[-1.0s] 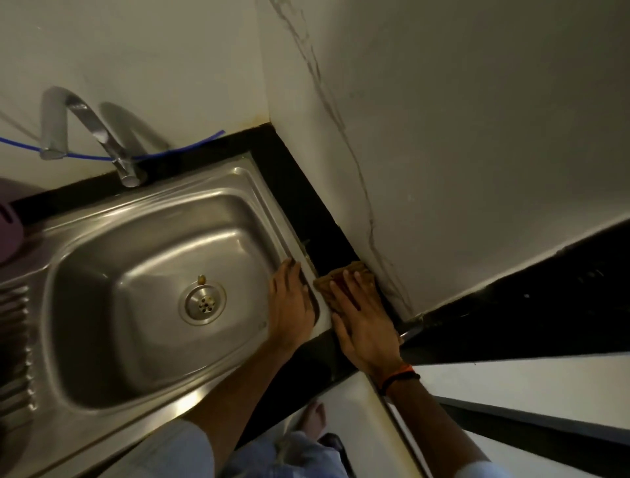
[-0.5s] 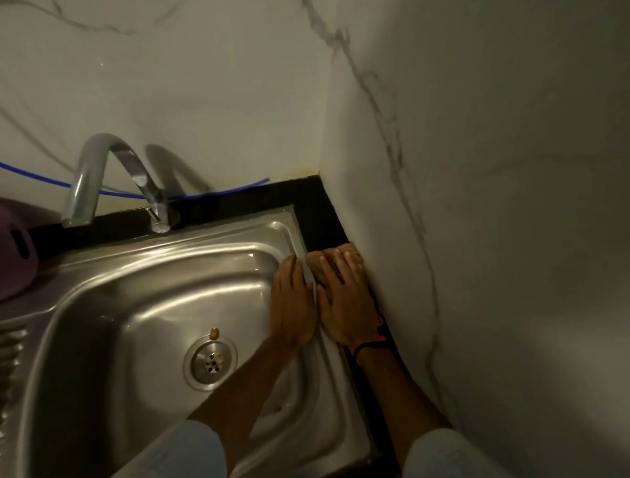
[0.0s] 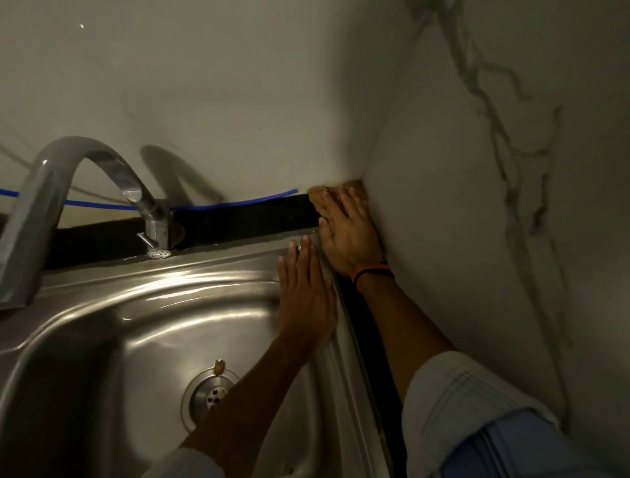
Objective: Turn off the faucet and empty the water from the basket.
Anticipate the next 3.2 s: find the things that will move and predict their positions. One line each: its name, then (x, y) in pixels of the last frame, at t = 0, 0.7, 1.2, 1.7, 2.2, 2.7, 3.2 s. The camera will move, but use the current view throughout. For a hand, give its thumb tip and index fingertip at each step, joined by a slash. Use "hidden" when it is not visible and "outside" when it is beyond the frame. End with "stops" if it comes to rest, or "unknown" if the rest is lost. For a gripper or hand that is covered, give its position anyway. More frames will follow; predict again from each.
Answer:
brown cleaning cloth: (338, 197) (395, 375) outside outside outside outside outside
left hand: (327, 280)/(312, 252) (356, 431)/(346, 380) outside outside outside outside outside
right hand: (327, 218)/(327, 195) (381, 415)/(379, 368) outside outside outside outside outside

